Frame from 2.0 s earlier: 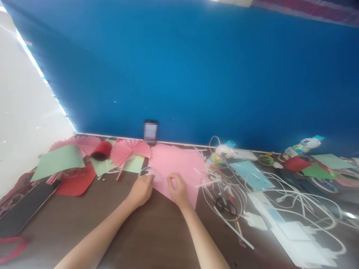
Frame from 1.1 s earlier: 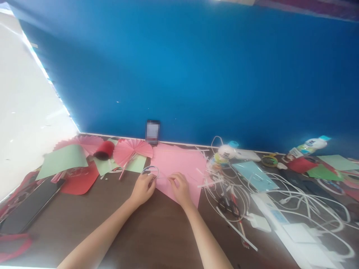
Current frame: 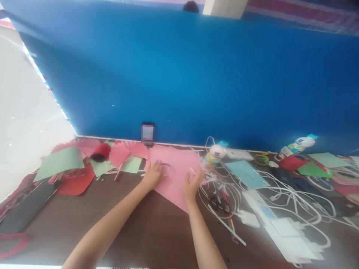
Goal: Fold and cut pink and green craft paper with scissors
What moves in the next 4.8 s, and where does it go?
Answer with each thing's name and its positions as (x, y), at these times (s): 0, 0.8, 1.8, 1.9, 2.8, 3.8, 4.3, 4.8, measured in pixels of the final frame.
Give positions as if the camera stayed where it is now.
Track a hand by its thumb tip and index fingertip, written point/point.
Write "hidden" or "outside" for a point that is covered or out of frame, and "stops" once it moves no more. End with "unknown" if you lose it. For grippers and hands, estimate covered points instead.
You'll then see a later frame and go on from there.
pink pleated paper fan: (128, 152) (129, 151) (144, 159) stops
short white tape strip: (193, 172) (184, 171) (152, 169) (152, 169) (152, 168) (150, 166) hidden hidden
left hand: (165, 174)/(165, 170) (131, 154)/(132, 154) (145, 165)/(147, 166) (145, 165)/(148, 166) (144, 167)/(147, 166) (144, 167)/(145, 167) (145, 167)/(145, 167) (146, 165)/(147, 163)
right hand: (188, 173)/(196, 164) (181, 174)/(184, 164) (155, 169)/(156, 172) (155, 169)/(156, 172) (155, 167)/(155, 170) (153, 166)/(153, 166) stops

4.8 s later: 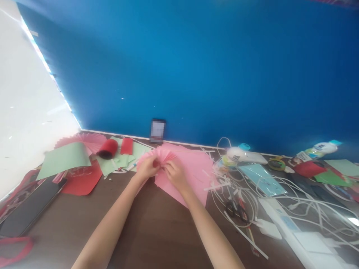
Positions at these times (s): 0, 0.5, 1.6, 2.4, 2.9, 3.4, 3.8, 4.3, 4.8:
pink pleated paper fan: (158, 158) (165, 156) (165, 154) stops
left hand: (157, 166)/(159, 164) (161, 161)/(157, 160) (162, 162)/(155, 162) (163, 162)/(153, 160) (162, 162)/(153, 158) unknown
right hand: (167, 167)/(163, 168) (167, 163)/(164, 163) (167, 163)/(163, 164) (168, 163)/(164, 165) (169, 163)/(166, 163) (170, 163)/(164, 162) (167, 164)/(163, 162) (167, 164)/(163, 162) (173, 160)/(171, 161)

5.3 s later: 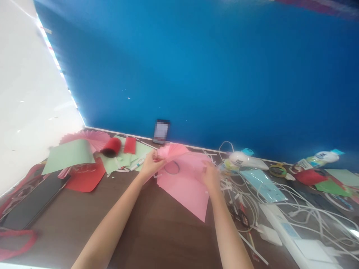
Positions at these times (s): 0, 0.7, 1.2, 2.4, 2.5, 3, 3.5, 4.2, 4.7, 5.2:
pink pleated paper fan: (171, 152) (173, 163) (172, 164) (170, 172) (170, 172) (169, 172) (170, 172) (170, 171) (176, 179) (178, 180)
left hand: (167, 160)/(157, 158) (166, 173)/(163, 170) (159, 178)/(158, 179) (163, 178)/(162, 178) (164, 177)/(162, 179) (165, 178)/(164, 178) (164, 178)/(165, 178) (166, 182)/(165, 178) (168, 170)/(170, 171) (169, 169)/(168, 174)
right hand: (206, 166)/(201, 162) (185, 175)/(183, 178) (184, 176)/(182, 179) (171, 186)/(169, 190) (170, 186)/(168, 189) (172, 187)/(166, 180) (173, 188)/(168, 183) (171, 188)/(166, 179) (176, 175)/(172, 175) (178, 171)/(175, 173)

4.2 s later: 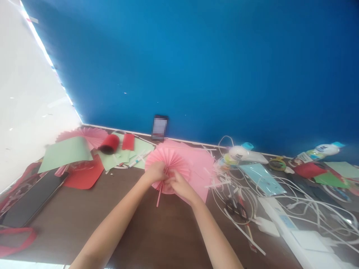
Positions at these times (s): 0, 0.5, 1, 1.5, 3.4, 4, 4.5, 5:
pink pleated paper fan: (168, 167) (173, 174) (175, 175) (175, 175) (81, 134) stops
large curved green paper sheet: (66, 152) (66, 152) (66, 152) (66, 152) (69, 156) outside (82, 145) (80, 143)
left hand: (165, 177)/(164, 174) (166, 166)/(168, 167) (167, 164)/(166, 170) (161, 163)/(162, 167) (80, 164)/(74, 150) (3, 140)/(11, 129) (104, 162)/(111, 147) (141, 169)/(144, 161)
right hand: (169, 184)/(165, 174) (174, 170)/(171, 170) (176, 167)/(174, 169) (178, 167)/(172, 166) (202, 172)/(201, 168) (200, 172)/(199, 167) (199, 172)/(196, 168) (194, 175)/(190, 171)

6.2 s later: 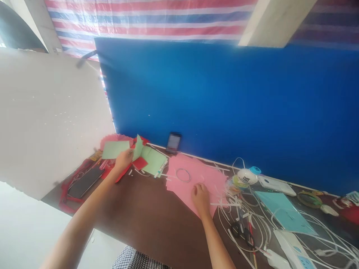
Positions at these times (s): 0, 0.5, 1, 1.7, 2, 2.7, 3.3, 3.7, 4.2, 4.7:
red square paper sheet: (116, 173) (118, 165) (140, 171) (149, 180) (149, 180) (151, 181) (183, 200) stops
small folded red paper: (144, 140) (144, 140) (144, 140) (141, 140) (148, 131) (155, 158) stops
flat light green paper piece: (137, 148) (149, 156) stops
left hand: (134, 154)/(136, 151) (120, 177)/(126, 169) (145, 185)/(153, 176) (136, 139)/(136, 136) (142, 134)/(142, 132) (143, 168)/(146, 164) (145, 167)/(149, 167) stops
right hand: (196, 188)/(194, 187) (196, 189)/(193, 188) (195, 188)/(193, 187) (197, 189)/(194, 189) (197, 189)/(194, 189) (164, 177)/(166, 170) (195, 184)/(191, 182) (185, 175)/(183, 177) (174, 168)/(171, 164) (171, 179)/(171, 177)

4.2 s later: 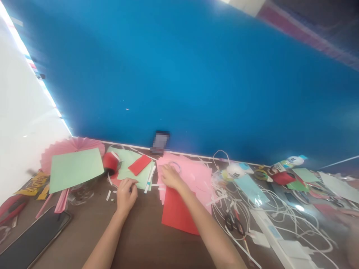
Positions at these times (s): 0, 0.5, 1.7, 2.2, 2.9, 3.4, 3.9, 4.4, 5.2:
right hand: (165, 174)/(160, 170) (164, 190)/(163, 186) (212, 191)/(208, 185) (198, 181)/(193, 181) (197, 183)/(191, 179) (215, 195)/(212, 197) (204, 189)/(201, 189) (246, 198)/(242, 197) (215, 203)/(209, 201)

